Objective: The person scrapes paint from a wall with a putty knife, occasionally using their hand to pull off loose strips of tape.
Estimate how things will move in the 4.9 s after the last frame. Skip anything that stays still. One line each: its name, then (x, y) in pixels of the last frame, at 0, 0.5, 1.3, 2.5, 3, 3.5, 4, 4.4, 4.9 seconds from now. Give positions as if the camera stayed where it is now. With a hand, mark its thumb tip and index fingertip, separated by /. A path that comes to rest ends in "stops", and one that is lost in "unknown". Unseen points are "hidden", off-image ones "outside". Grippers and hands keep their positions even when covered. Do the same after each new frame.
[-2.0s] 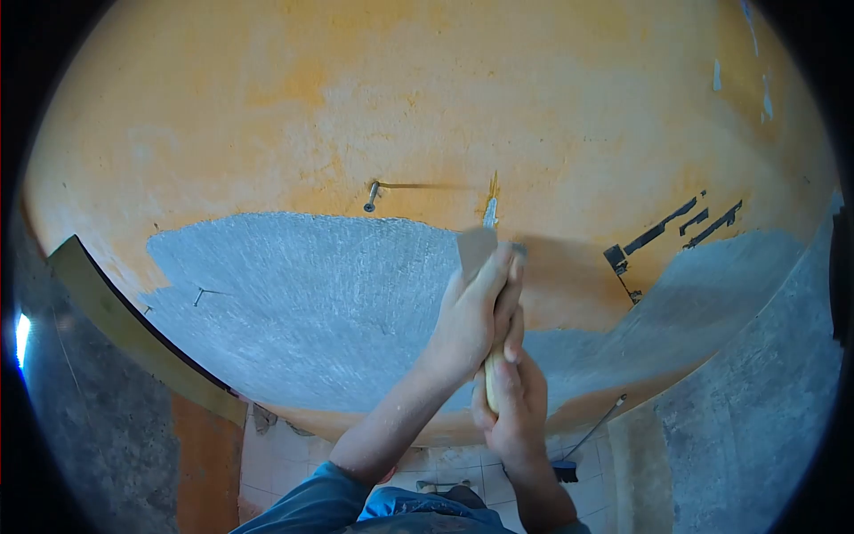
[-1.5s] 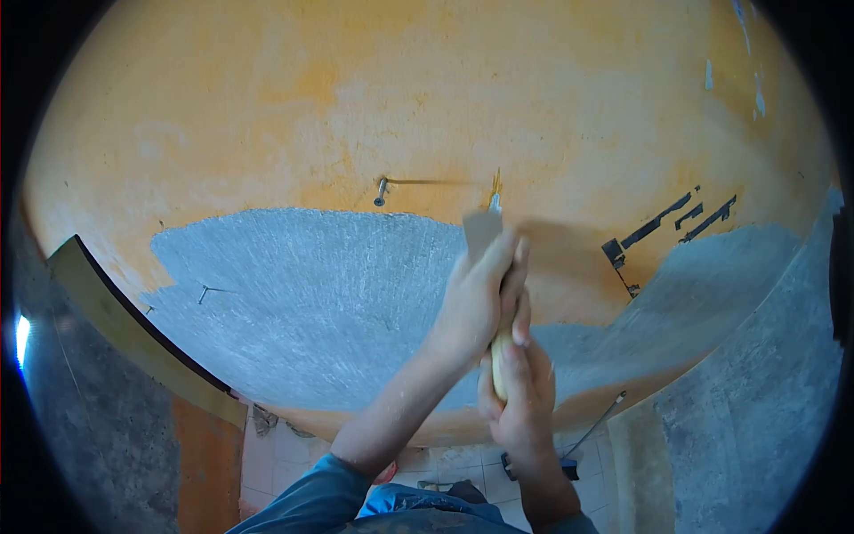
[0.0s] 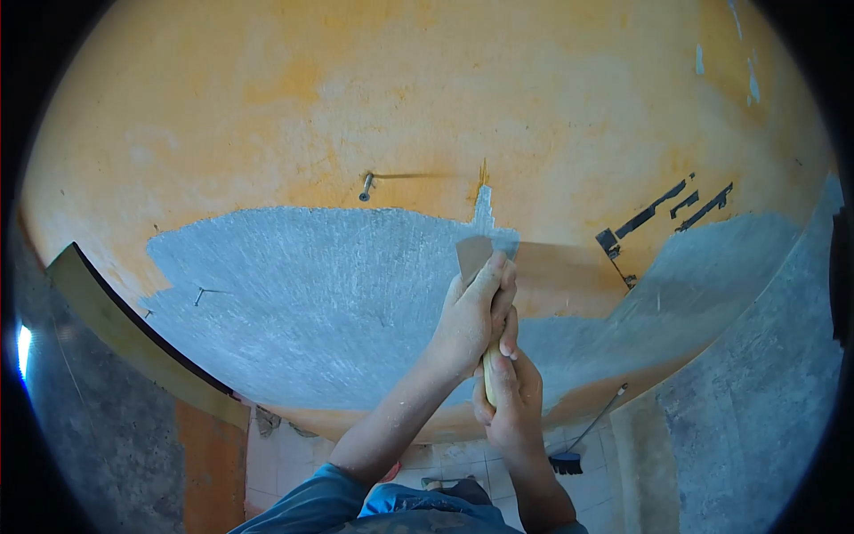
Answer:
putty knife with yellow handle: (484, 315) (486, 307) (486, 304) (490, 279) (490, 281) (490, 286) (491, 287) (489, 317) (492, 311)
left hand: (502, 245)/(510, 278) (503, 242)/(510, 277) (503, 231)/(511, 268) (507, 215)/(518, 248) (508, 207)/(517, 245) (510, 219)/(519, 254) (508, 215)/(518, 255) (508, 250)/(512, 284) (513, 240)/(517, 276)
right hand: (501, 348)/(478, 350) (501, 344)/(476, 348) (504, 343)/(475, 344) (510, 331)/(481, 336) (510, 332)/(479, 332) (510, 330)/(481, 327) (510, 332)/(481, 335) (505, 352)/(480, 353) (510, 343)/(485, 345)

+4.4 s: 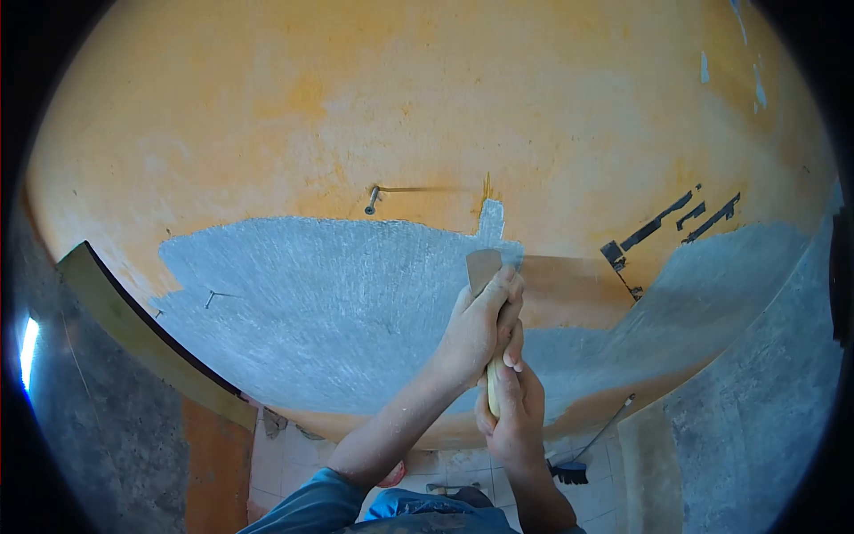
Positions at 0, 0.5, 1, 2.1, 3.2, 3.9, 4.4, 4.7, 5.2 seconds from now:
putty knife with yellow handle: (491, 328) (495, 322) (497, 322) (501, 288) (502, 328) (505, 314) (507, 296) (507, 313) (509, 310)
left hand: (511, 263)/(514, 296) (516, 253)/(519, 289) (516, 252)/(522, 286) (520, 215)/(530, 253) (507, 280)/(520, 314) (513, 263)/(525, 299) (521, 246)/(531, 284) (518, 263)/(529, 301) (520, 257)/(530, 295)
right hand: (506, 362)/(483, 363) (512, 354)/(487, 355) (514, 353)/(487, 355) (517, 337)/(489, 335) (514, 359)/(499, 353) (520, 351)/(498, 353) (521, 347)/(505, 341) stops

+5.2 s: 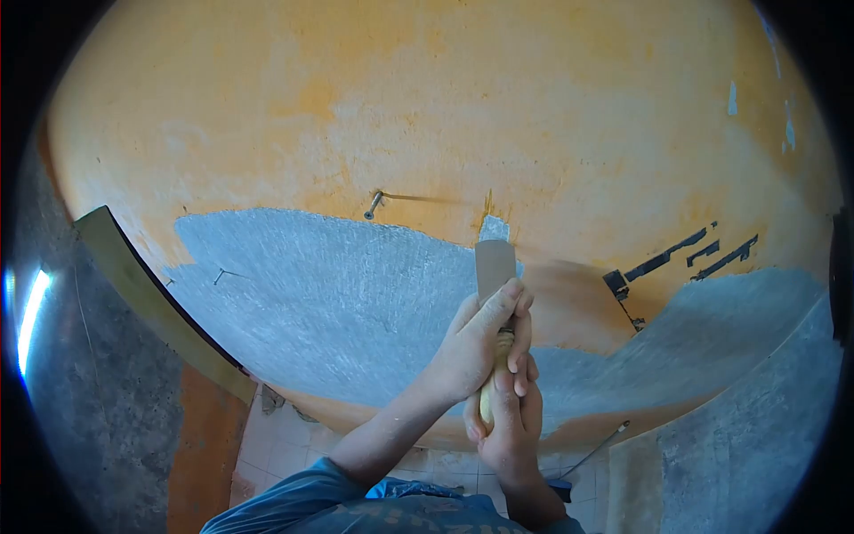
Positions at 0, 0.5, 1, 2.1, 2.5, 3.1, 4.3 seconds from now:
putty knife with yellow handle: (496, 328) (497, 319) (496, 318) (490, 333) (499, 342) (504, 312) (499, 321)
left hand: (513, 278)/(520, 316) (514, 271)/(521, 308) (514, 264)/(523, 303) (507, 285)/(514, 319) (435, 323)/(446, 315) (384, 298)/(382, 261) (417, 309)/(380, 262)
right hand: (503, 369)/(490, 359) (503, 367)/(486, 361) (503, 361)/(492, 356) (482, 375)/(475, 360) (498, 377)/(516, 343) (494, 365)/(511, 319) (491, 374)/(503, 329)

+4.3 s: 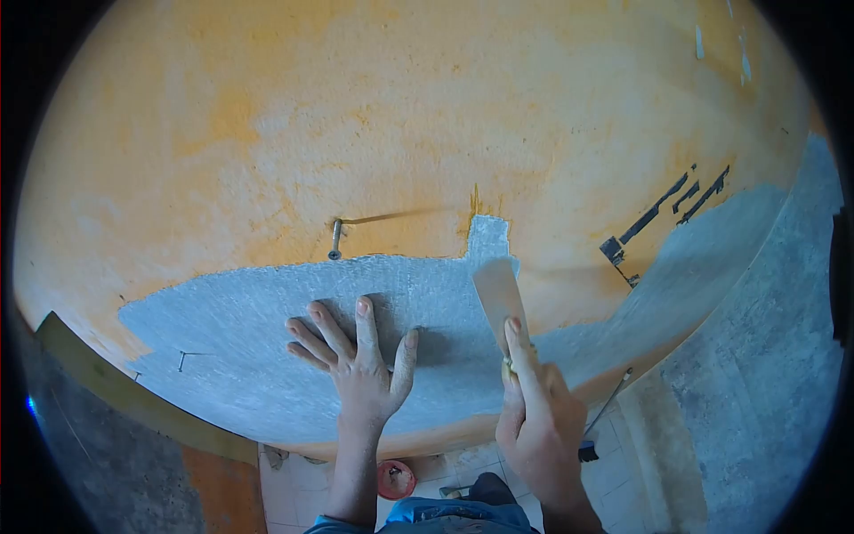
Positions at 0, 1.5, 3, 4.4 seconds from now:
left hand: (408, 337)/(355, 300) (411, 340)/(358, 299) (528, 281)/(544, 303) (526, 280)/(544, 301)
right hand: (517, 386)/(517, 335) (515, 380)/(526, 321) (528, 392)/(503, 399) (526, 395)/(506, 403)

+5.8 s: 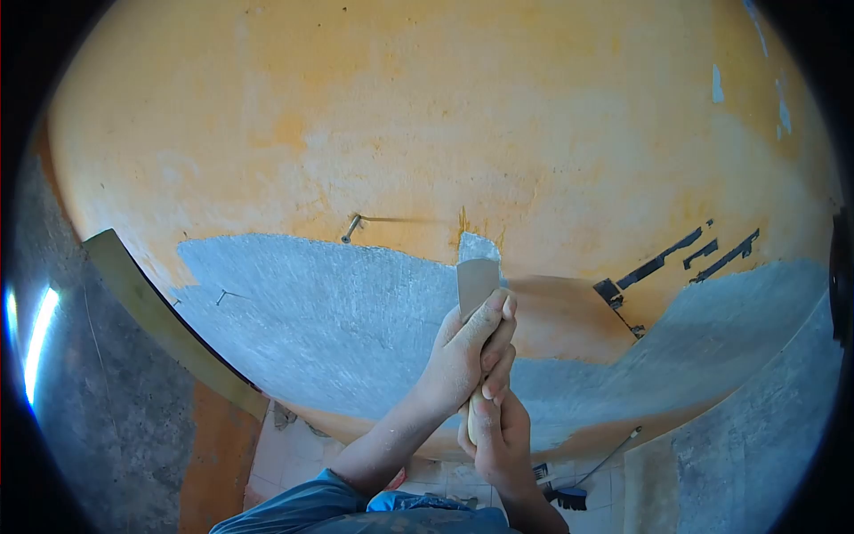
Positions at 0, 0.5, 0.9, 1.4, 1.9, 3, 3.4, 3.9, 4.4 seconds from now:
left hand: (499, 291)/(513, 312) (503, 278)/(517, 300) (498, 296)/(512, 317) (503, 295)/(516, 317) (504, 304)/(516, 327) (513, 288)/(526, 312) (503, 309)/(515, 328) (513, 288)/(526, 310) (513, 298)/(524, 320)

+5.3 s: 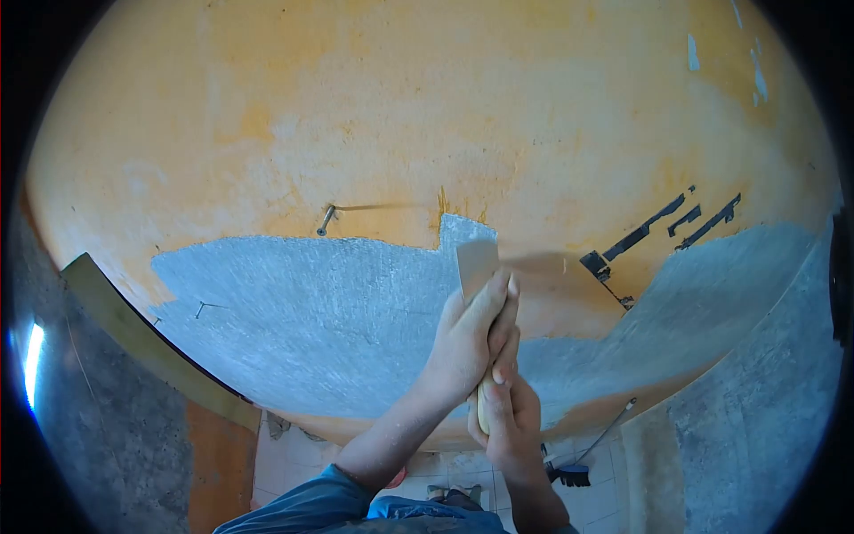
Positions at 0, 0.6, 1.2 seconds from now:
putty knife with yellow handle: (483, 331) (476, 330) (468, 323)
left hand: (502, 276)/(516, 297) (495, 273)/(510, 294) (490, 256)/(507, 282)
right hand: (490, 383)/(473, 386) (479, 382)/(463, 382) (466, 379)/(454, 379)

